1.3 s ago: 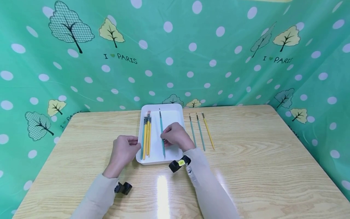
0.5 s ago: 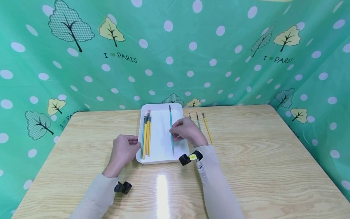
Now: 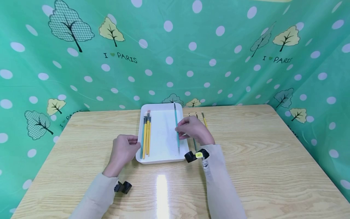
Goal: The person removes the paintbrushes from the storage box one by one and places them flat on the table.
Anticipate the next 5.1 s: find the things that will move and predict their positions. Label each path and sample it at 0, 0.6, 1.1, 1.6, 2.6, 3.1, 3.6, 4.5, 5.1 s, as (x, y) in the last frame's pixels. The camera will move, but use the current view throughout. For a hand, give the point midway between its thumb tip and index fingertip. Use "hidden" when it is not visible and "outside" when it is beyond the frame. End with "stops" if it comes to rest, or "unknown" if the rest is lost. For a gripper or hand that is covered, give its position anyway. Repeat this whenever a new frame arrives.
teal paintbrush: (177, 127) (186, 124) (193, 123) (201, 123) (215, 124) (217, 125) stops
right hand: (174, 129) (184, 127) (191, 125) (200, 124) (214, 125) (217, 128) (217, 130) stops

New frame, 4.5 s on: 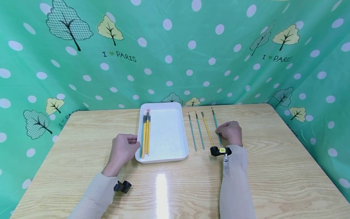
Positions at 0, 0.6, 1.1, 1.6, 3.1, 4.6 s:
right hand: (216, 131) (216, 131) (213, 126) (203, 123) (171, 124) (146, 139)

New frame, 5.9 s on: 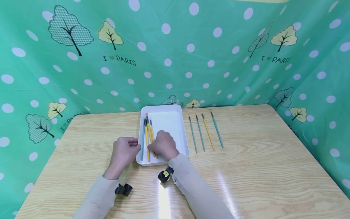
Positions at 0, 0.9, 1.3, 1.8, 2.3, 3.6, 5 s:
yellow paintbrush with pinkish bristles: (150, 135) (152, 134) (147, 138) (149, 137) (152, 136) (159, 132) (176, 127)
right hand: (149, 146) (152, 143) (151, 143) (147, 144) (149, 145) (156, 140) (174, 130)

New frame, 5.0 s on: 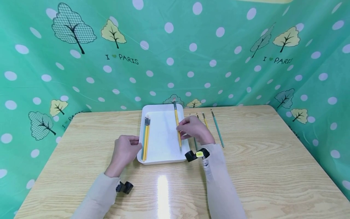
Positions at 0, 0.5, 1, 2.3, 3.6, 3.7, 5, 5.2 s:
yellow paintbrush with pinkish bristles: (178, 126) (183, 122) (190, 122) (204, 123) (217, 123) (218, 123) (225, 126) (226, 126)
right hand: (175, 129) (182, 126) (189, 124) (202, 124) (217, 124) (218, 125) (226, 129) (226, 130)

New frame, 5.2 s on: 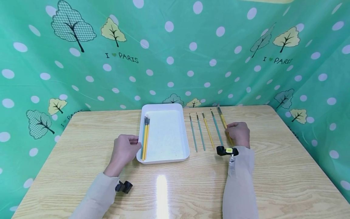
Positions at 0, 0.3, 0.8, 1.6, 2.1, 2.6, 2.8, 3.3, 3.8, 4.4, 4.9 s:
right hand: (226, 129) (226, 130) (227, 132) (222, 125) (212, 121) (200, 122) (196, 122) (187, 122) (176, 125) (166, 128) (156, 132)

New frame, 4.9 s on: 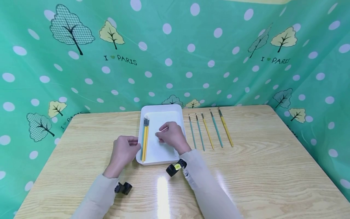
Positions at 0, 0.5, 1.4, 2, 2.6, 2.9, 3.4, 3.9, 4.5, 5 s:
yellow paintbrush with white bristles: (145, 138) (145, 138) (143, 138) (143, 138) (151, 135) (155, 133) (157, 129) (162, 128) (168, 126) (173, 125)
right hand: (155, 133) (148, 139) (140, 145) (139, 148) (146, 142) (150, 139) (154, 136) (159, 132) (165, 128) (170, 128)

